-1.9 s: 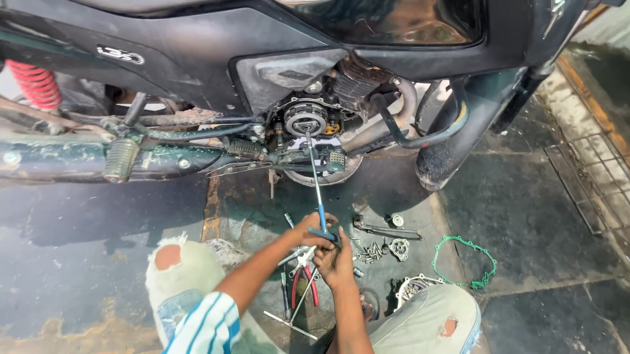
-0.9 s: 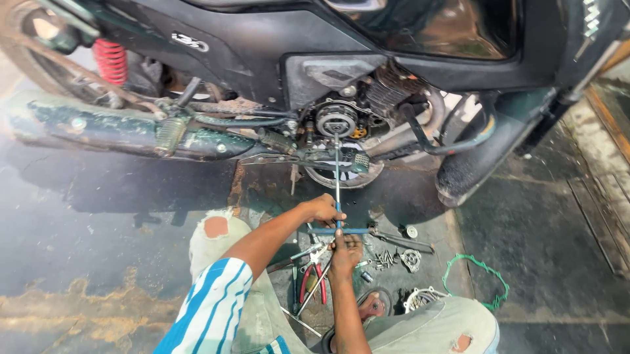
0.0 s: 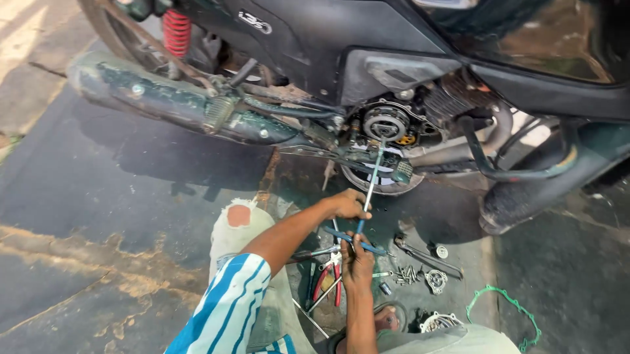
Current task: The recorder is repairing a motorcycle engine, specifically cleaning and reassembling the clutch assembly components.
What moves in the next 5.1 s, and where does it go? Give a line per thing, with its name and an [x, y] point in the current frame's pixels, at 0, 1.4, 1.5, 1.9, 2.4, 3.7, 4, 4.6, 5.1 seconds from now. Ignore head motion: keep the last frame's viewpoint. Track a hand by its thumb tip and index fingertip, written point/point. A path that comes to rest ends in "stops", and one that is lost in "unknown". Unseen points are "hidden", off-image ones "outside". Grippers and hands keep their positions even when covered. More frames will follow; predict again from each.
left hand: [368, 220]/[367, 213] [372, 222]/[363, 225] [373, 223]/[365, 227] [367, 222]/[362, 223] [378, 219]/[374, 221] [376, 214]/[374, 215] [375, 213]/[373, 214] [376, 211]/[374, 209] [369, 183]/[368, 176]
right hand: [359, 237]/[358, 234] [362, 240]/[361, 241] [359, 237]/[360, 239] [365, 239]/[366, 244] [357, 244]/[361, 244] [362, 236]/[369, 239] [363, 240]/[372, 245] [368, 225]/[381, 219] [353, 224]/[356, 213]

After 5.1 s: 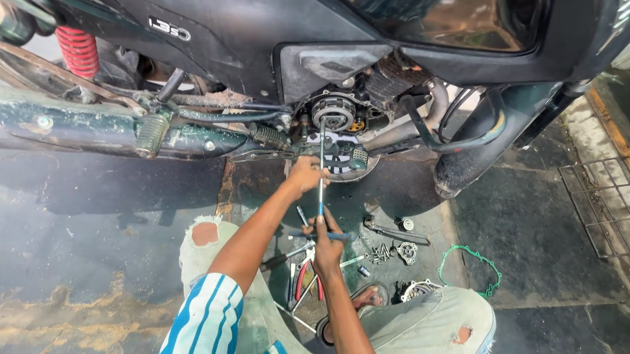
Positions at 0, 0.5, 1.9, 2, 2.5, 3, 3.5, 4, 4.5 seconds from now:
blue T-handle socket wrench: [321, 188] [317, 186] [320, 178] [322, 177] [319, 181] [325, 179] [325, 180] [320, 182] [327, 172]
left hand: [327, 173]/[325, 166] [325, 167]/[324, 159] [326, 181]/[324, 184] [328, 179]/[326, 184] [326, 180]/[325, 185] [331, 177]/[329, 182] stops
right hand: [319, 218]/[321, 206] [319, 209]/[314, 201] [311, 222]/[325, 223] [318, 227]/[316, 229] [306, 213]/[329, 206] [324, 213]/[314, 212] [328, 231]/[317, 237] [310, 215]/[333, 213] [326, 210]/[325, 207]

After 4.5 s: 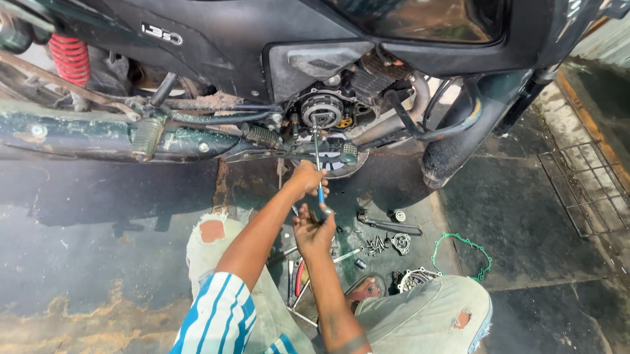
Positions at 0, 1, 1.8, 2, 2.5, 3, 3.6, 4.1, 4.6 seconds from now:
left hand: [324, 173]/[322, 179] [321, 178]/[320, 181] [323, 178]/[323, 181] [321, 176]/[320, 181] [319, 174]/[317, 176] [323, 174]/[320, 173] [321, 174]/[319, 173] [319, 172]/[317, 172] [319, 170]/[315, 168]
right hand: [320, 209]/[320, 207] [318, 223]/[334, 219] [321, 228]/[337, 219] [314, 213]/[334, 207] [313, 227]/[325, 227] [317, 220]/[311, 221] [319, 226]/[327, 226] [317, 214]/[318, 216] [322, 219]/[314, 219]

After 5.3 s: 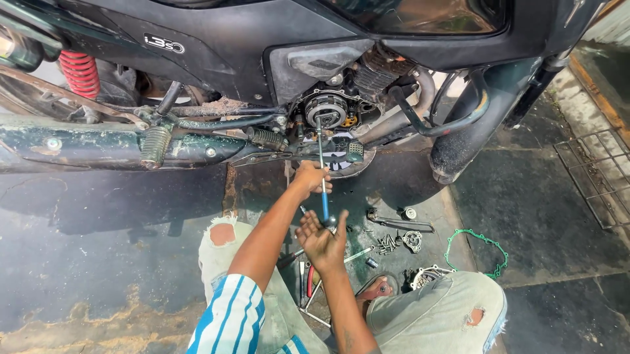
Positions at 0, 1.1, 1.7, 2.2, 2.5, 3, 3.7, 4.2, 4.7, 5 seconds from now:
blue T-handle socket wrench: [323, 181] [326, 180] [322, 168] [339, 177] [340, 175] [339, 176] [336, 175] [340, 171] stops
left hand: [328, 166]/[328, 168] [331, 171]/[333, 170] [328, 166]/[329, 168] [344, 168]/[344, 171] [343, 166]/[343, 167] [343, 166]/[342, 167] [342, 169]/[338, 164] [348, 184]/[344, 170] stops
right hand: [324, 215]/[327, 218] [313, 212]/[331, 206] [344, 227]/[367, 217] [342, 217]/[339, 208] [348, 210]/[340, 205] [350, 211]/[340, 208] [346, 208]/[337, 206] [344, 210]/[358, 198] [348, 216]/[355, 215] [348, 220]/[354, 222]

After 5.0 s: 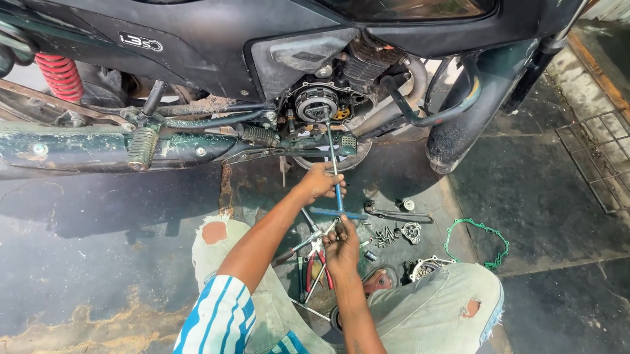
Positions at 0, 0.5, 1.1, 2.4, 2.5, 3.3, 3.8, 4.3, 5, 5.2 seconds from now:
blue T-handle socket wrench: [336, 171] [336, 169] [336, 170] [334, 170] [332, 173] [338, 173] [335, 172] [333, 174] [318, 177] [315, 177]
left hand: [342, 176]/[339, 165] [343, 172]/[343, 169] [343, 170]/[342, 166] [341, 169]/[341, 169] [340, 169]/[340, 169] [343, 169]/[344, 168] [341, 166]/[342, 167] [338, 167]/[339, 168] [324, 172]/[324, 174] [322, 171]/[322, 172]
right hand: [342, 217]/[348, 219] [342, 219]/[346, 222] [342, 218]/[350, 214] [355, 214]/[322, 218] [347, 212]/[324, 214] [344, 218]/[348, 212] [338, 225]/[340, 225] [339, 216]/[341, 219] [317, 218]/[323, 211] [316, 217]/[320, 211]

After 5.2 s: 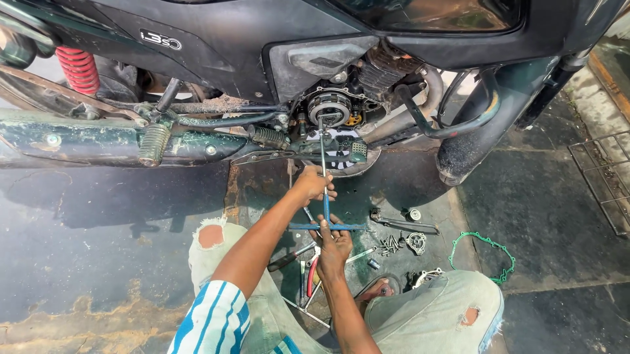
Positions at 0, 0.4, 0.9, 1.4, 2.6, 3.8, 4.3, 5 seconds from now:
left hand: [332, 176]/[331, 177] [326, 178]/[324, 175] [334, 189]/[327, 183] [336, 185]/[331, 184] [328, 194]/[321, 199] [336, 184]/[334, 187] [336, 177]/[334, 181] [333, 174]/[332, 179]
right hand: [324, 223]/[328, 216] [321, 222]/[316, 215] [323, 223]/[325, 202] [342, 209]/[326, 216] [318, 229]/[335, 205] [324, 231]/[329, 225] [333, 230]/[345, 219] [341, 217]/[338, 235]

